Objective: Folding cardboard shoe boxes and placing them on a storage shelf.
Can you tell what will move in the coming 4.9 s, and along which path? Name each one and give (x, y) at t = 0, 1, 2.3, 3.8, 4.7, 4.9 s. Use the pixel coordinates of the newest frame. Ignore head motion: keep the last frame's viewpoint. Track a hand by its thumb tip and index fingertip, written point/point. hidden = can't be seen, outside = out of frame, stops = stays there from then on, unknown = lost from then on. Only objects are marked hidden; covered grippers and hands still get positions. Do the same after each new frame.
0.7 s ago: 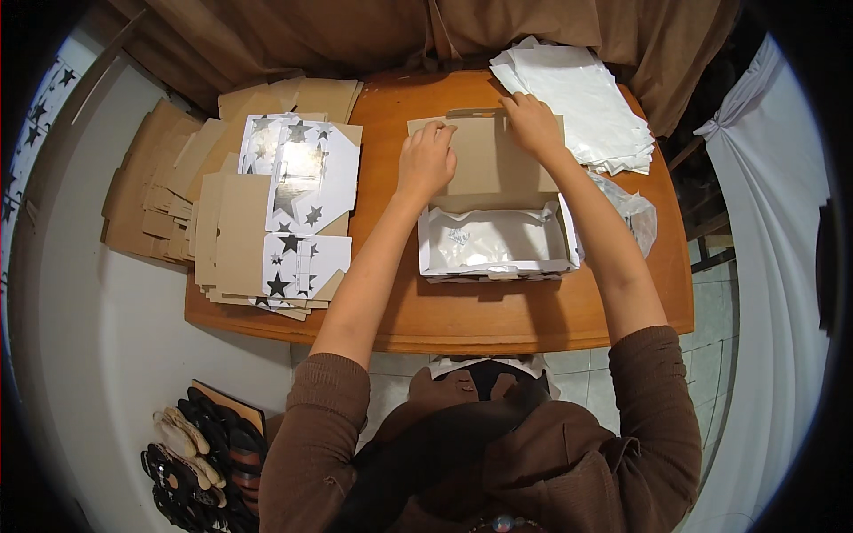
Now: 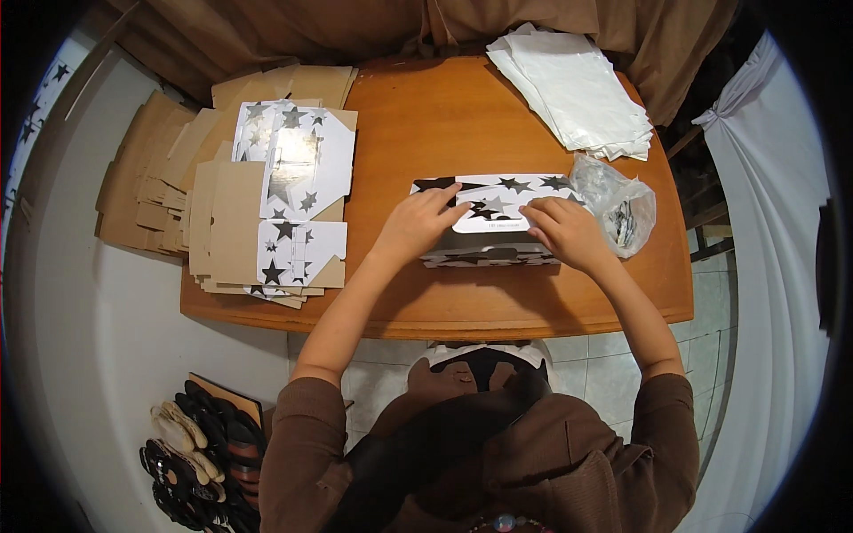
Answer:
left hand: (446, 219)/(464, 200) (459, 253)/(471, 233) (468, 267)/(467, 255) (482, 268)/(489, 259) stops
right hand: (531, 233)/(526, 210) (523, 251)/(515, 229) (521, 266)/(523, 255) (514, 269)/(512, 261) stops

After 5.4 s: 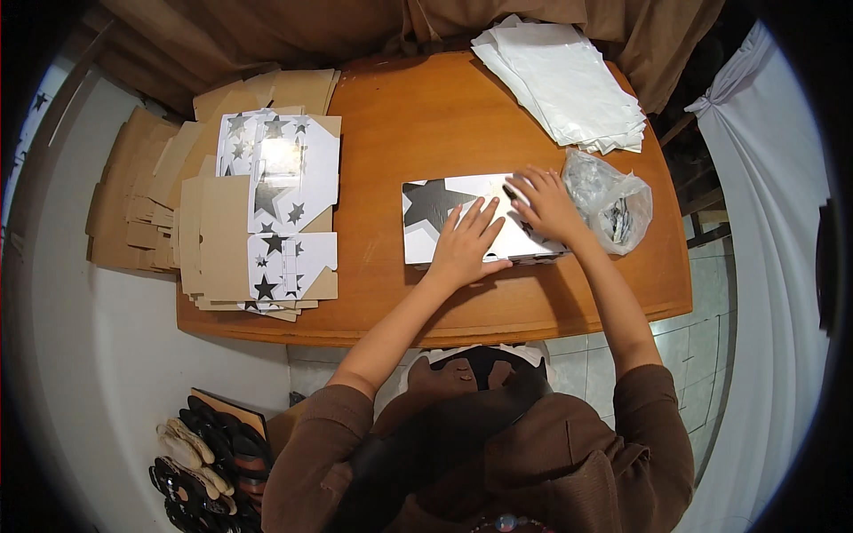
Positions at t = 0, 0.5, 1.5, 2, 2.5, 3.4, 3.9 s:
white star-patterned shoe box: (485, 221) (484, 220) (494, 206) (494, 208) (521, 229) (423, 384) outside
left hand: (508, 261)/(500, 219) (508, 265)/(507, 225) (458, 253)/(447, 216) (476, 287)/(458, 244) (485, 288)/(522, 295) (446, 417)/(433, 419) outside
right hand: (516, 203)/(512, 182) (510, 184)/(508, 176) (540, 235)/(555, 210) (537, 249)/(547, 209) (568, 269)/(567, 228) (488, 385)/(457, 390) outside

